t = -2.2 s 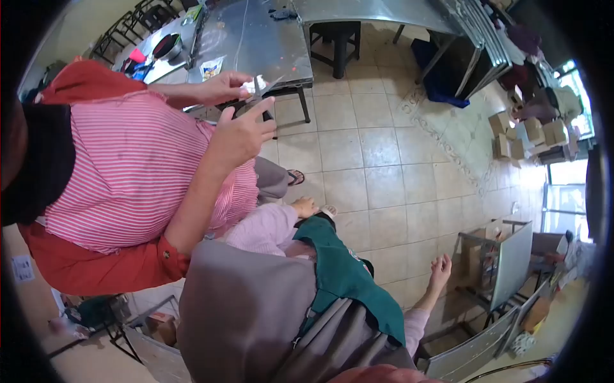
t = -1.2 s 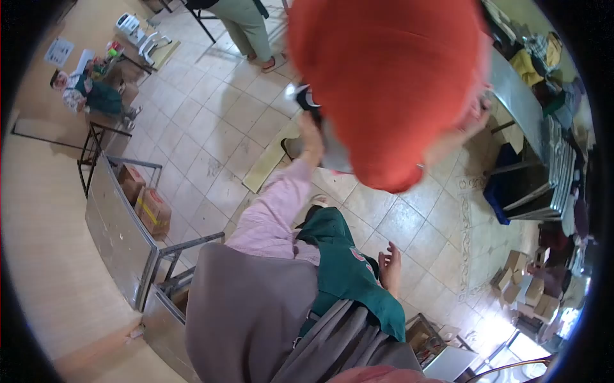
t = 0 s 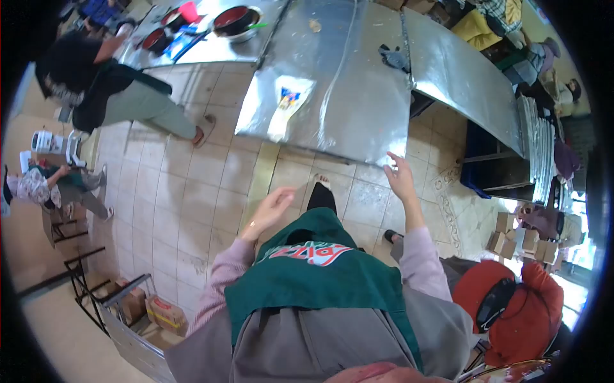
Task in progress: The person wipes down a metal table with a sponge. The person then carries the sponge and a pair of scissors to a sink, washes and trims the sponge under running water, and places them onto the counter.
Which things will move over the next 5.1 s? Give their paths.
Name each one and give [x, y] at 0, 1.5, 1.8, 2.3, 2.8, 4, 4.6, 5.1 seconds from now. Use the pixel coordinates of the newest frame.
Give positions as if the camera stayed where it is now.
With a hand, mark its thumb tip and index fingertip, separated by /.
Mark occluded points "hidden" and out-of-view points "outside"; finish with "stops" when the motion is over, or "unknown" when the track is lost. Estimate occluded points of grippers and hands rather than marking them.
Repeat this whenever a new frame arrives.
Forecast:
dark gray and yellow sponge: [394, 58] [265, 69] [142, 136] [105, 152] [234, 182] [340, 123] [378, 134] [399, 101]
white plastic sauce pouch with blue and yellow label: [289, 102] [289, 102] [289, 102] [289, 102] [289, 102] [284, 81] hidden hidden
left hand: [292, 198]/[294, 190] [138, 208]/[140, 204] [108, 197]/[110, 194] [137, 248]/[140, 249] [127, 173]/[128, 175] [280, 98]/[280, 89] [230, 102]/[231, 106] [235, 104]/[244, 112]
right hand: [386, 168]/[390, 155] [258, 68]/[260, 60] [135, 134]/[136, 127] [101, 152]/[103, 146] [221, 183]/[230, 177] [326, 119]/[343, 113] [368, 122]/[383, 127] [388, 96]/[400, 95]

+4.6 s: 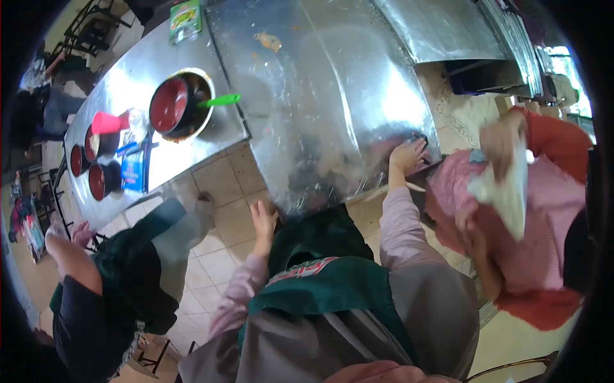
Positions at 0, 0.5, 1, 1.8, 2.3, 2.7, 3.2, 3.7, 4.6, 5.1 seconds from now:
dark gray and yellow sponge: [418, 144] [417, 91] [416, 81] [365, 56] [226, 78] [224, 81] [293, 65] [415, 93] [414, 72] [413, 61]
left hand: [261, 202]/[260, 200] [265, 198]/[278, 197] [264, 197]/[279, 206] [263, 199]/[275, 202] [266, 198]/[278, 201] [266, 196]/[281, 203] [272, 191]/[288, 199] [272, 194]/[288, 202] [271, 200]/[281, 199] [274, 202]/[278, 203]
right hand: [408, 140]/[422, 138] [408, 96]/[418, 88] [403, 80]/[411, 74] [368, 57]/[364, 44] [219, 75]/[220, 68] [217, 81]/[216, 75] [295, 69]/[292, 56] [408, 98]/[417, 92] unknown

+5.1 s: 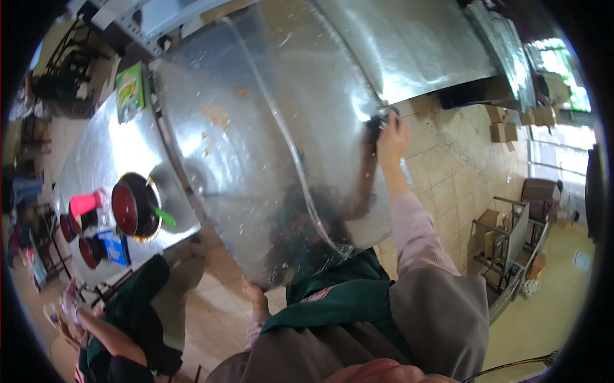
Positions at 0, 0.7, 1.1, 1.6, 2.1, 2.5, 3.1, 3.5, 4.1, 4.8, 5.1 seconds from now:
dark gray and yellow sponge: [385, 118] [378, 91] [378, 92] [351, 69] [319, 28] [288, 10] [270, 5] [266, 51] [237, 56] [157, 80] [161, 121]
right hand: [387, 126]/[392, 112] [380, 100]/[375, 85] [380, 100]/[376, 84] [343, 75]/[350, 62] [314, 30]/[318, 20] [290, 7]/[284, 3] [272, 3]/outside [274, 48]/[261, 49] [236, 50]/[225, 49] [156, 77]/[151, 77] [168, 122]/[161, 125]

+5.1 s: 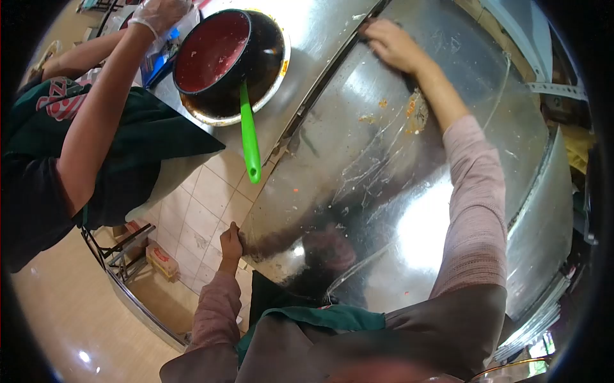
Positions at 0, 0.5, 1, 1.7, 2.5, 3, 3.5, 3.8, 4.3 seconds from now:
dark gray and yellow sponge: [369, 29] [319, 181] [495, 58] [392, 147] [475, 136] [413, 172] [453, 227] [468, 193] [385, 296]
right hand: [375, 40]/[364, 31] [321, 192]/[300, 191] [493, 44]/[488, 33] [382, 160]/[364, 148] [487, 120]/[485, 106] [422, 173]/[413, 165] [464, 220]/[463, 209] [478, 191]/[475, 179] [398, 295]/[390, 291]

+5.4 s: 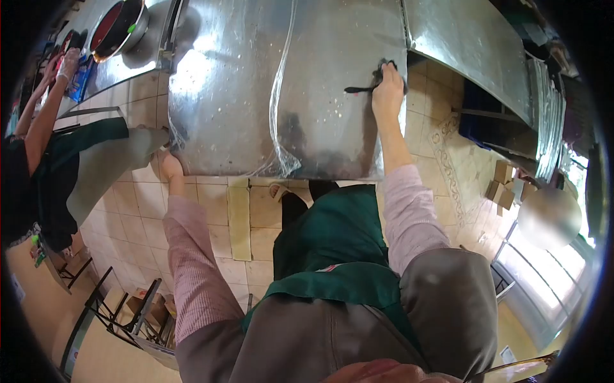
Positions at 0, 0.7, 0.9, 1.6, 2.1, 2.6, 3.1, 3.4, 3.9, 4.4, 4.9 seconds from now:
dark gray and yellow sponge: [386, 77] [327, 96] [322, 144] [375, 140] [288, 203] [250, 64] [179, 46] [164, 87] [189, 165] [236, 40] [194, 128]
left hand: [168, 148]/[168, 150] [310, 166]/[334, 171] [316, 165]/[343, 169] [316, 176]/[333, 171] [291, 181]/[300, 182] [213, 177]/[227, 173] [212, 174]/[227, 166] [213, 171]/[229, 163] [205, 169]/[219, 161] [216, 166]/[231, 161] [212, 168]/[233, 168]
right hand: [386, 78]/[385, 66] [337, 96]/[322, 92] [330, 147]/[314, 148] [385, 137]/[375, 132] [301, 199]/[286, 197] [254, 49]/[248, 40] [184, 43]/[172, 43] [169, 91]/[158, 96] [205, 169]/[191, 181] [230, 32]/[218, 32] [200, 143]/[187, 137]

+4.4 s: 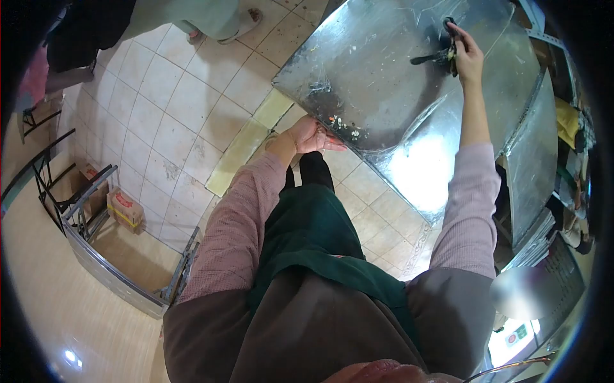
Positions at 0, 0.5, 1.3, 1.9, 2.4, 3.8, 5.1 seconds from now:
dark gray and yellow sponge: [451, 48] [371, 72] [327, 126] [311, 148] [169, 182] hidden hidden
left hand: [328, 112]/[347, 121] [329, 113]/[349, 130] [320, 117]/[329, 121] [284, 131]/[293, 140] [137, 184]/[142, 183] [28, 170]/[27, 165] unknown
right hand: [453, 39]/[446, 27] [361, 89]/[354, 71] [314, 141]/[308, 133] [328, 125]/[320, 113] [161, 155]/[156, 148] unknown

